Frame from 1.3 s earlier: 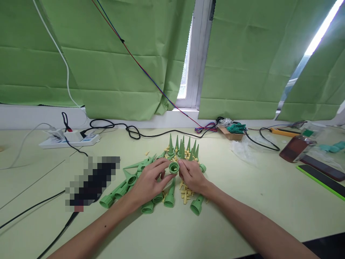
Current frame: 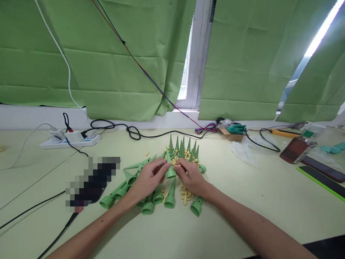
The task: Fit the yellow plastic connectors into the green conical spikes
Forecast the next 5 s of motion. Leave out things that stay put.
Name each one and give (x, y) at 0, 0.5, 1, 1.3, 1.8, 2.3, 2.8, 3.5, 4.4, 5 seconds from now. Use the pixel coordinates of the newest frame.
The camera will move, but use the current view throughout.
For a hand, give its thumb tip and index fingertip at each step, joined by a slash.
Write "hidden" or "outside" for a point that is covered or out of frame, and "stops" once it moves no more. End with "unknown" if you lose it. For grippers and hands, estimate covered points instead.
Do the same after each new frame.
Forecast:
green conical spike: (170, 167) (170, 165) (173, 169) (175, 165) (175, 168) (176, 171) (175, 170) (175, 163) (173, 168) (173, 169)
left hand: (171, 163)/(163, 175) (171, 167)/(168, 170) (172, 173)/(179, 168) (171, 171)/(175, 164) (171, 165)/(165, 177) (175, 170)/(166, 176) (175, 174)/(171, 173) (171, 164)/(169, 175) (174, 169)/(166, 180) (173, 171)/(167, 180)
right hand: (175, 166)/(180, 174) (175, 164)/(181, 175) (176, 160)/(183, 176) (178, 157)/(183, 171) (179, 156)/(181, 169) (178, 159)/(180, 173) (177, 159)/(183, 177) (179, 156)/(183, 170) (175, 161)/(183, 174) (174, 161)/(184, 173)

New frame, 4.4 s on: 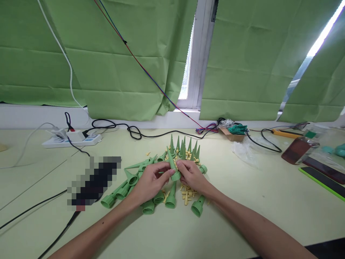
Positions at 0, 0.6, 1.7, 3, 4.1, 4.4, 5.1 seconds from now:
green conical spike: (174, 168) (174, 169) (169, 169) (168, 170) (167, 171) (167, 174) (167, 174)
small yellow plastic connector: (177, 166) hidden (173, 173) hidden hidden hidden hidden
left hand: (175, 169)/(167, 179) (174, 171)/(168, 180) (171, 163)/(167, 175) (171, 167)/(168, 172) (173, 170)/(166, 171) (156, 153)/(156, 155) (152, 150)/(150, 163)
right hand: (176, 161)/(184, 174) (175, 161)/(185, 173) (171, 174)/(180, 180) (171, 177)/(180, 179) (177, 174)/(180, 177) stops

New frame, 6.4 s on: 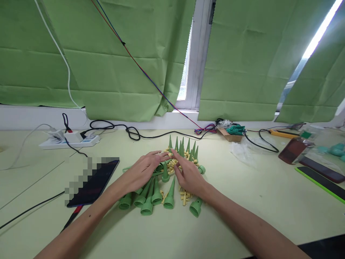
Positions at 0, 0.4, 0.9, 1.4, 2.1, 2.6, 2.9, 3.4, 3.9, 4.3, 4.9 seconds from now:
green conical spike: (165, 173) (165, 173) (165, 173) (165, 173) (165, 173) (165, 173) (165, 173) (165, 173) (165, 172) (159, 162) (157, 164)
left hand: (161, 156)/(172, 156) (163, 158)/(173, 158) (164, 165)/(166, 162) (168, 170)/(173, 168) (167, 168)/(170, 169) (167, 168)/(169, 168) (166, 165)/(163, 159) (169, 176)/(163, 178) (169, 175)/(165, 178) (167, 162)/(166, 164) (169, 161)/(167, 168)
right hand: (176, 167)/(171, 149) (176, 166)/(171, 152) (175, 164)/(173, 162) (176, 167)/(172, 165) (175, 166)/(172, 168) (176, 166)/(173, 168) (179, 161)/(175, 163) stops

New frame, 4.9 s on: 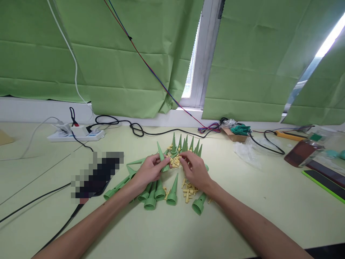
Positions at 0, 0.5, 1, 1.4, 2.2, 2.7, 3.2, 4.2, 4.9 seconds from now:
green conical spike: (163, 159) (163, 161) (165, 162) stops
small yellow plastic connector: (180, 158) (177, 161) (174, 165) stops
left hand: (172, 157)/(170, 165) (174, 161)/(171, 162) (175, 161)/(173, 165) (174, 161)/(173, 167) (175, 162)/(173, 168) (175, 162)/(173, 168) (175, 164)/(173, 168) (176, 165)/(174, 170) (174, 161)/(173, 167)
right hand: (181, 159)/(178, 158) (178, 162)/(175, 163) (176, 164)/(172, 166) (176, 164)/(173, 169) (176, 162)/(178, 172) (174, 166)/(173, 170) (174, 166)/(175, 172) (174, 166)/(180, 176) (175, 166)/(175, 173)

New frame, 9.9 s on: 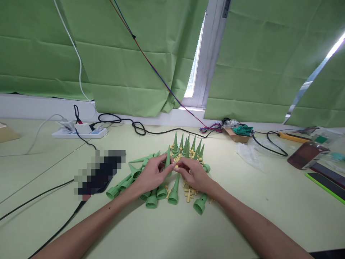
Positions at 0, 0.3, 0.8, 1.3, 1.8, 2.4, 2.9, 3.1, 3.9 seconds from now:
green conical spike: (168, 162) (167, 162) (173, 168) (173, 170) (179, 161) (164, 142) (164, 147) stops
left hand: (175, 164)/(173, 167) (175, 163)/(173, 166) (177, 169)/(176, 171) (175, 173)/(180, 168) (177, 173)/(176, 175) (181, 184)/(173, 191) stops
right hand: (177, 168)/(177, 172) (176, 167)/(176, 170) (179, 165)/(177, 160) (178, 166)/(175, 167) (181, 155)/(181, 158) (164, 135)/(165, 140) (162, 139)/(164, 143) (162, 138)/(164, 142) (163, 138)/(164, 133)

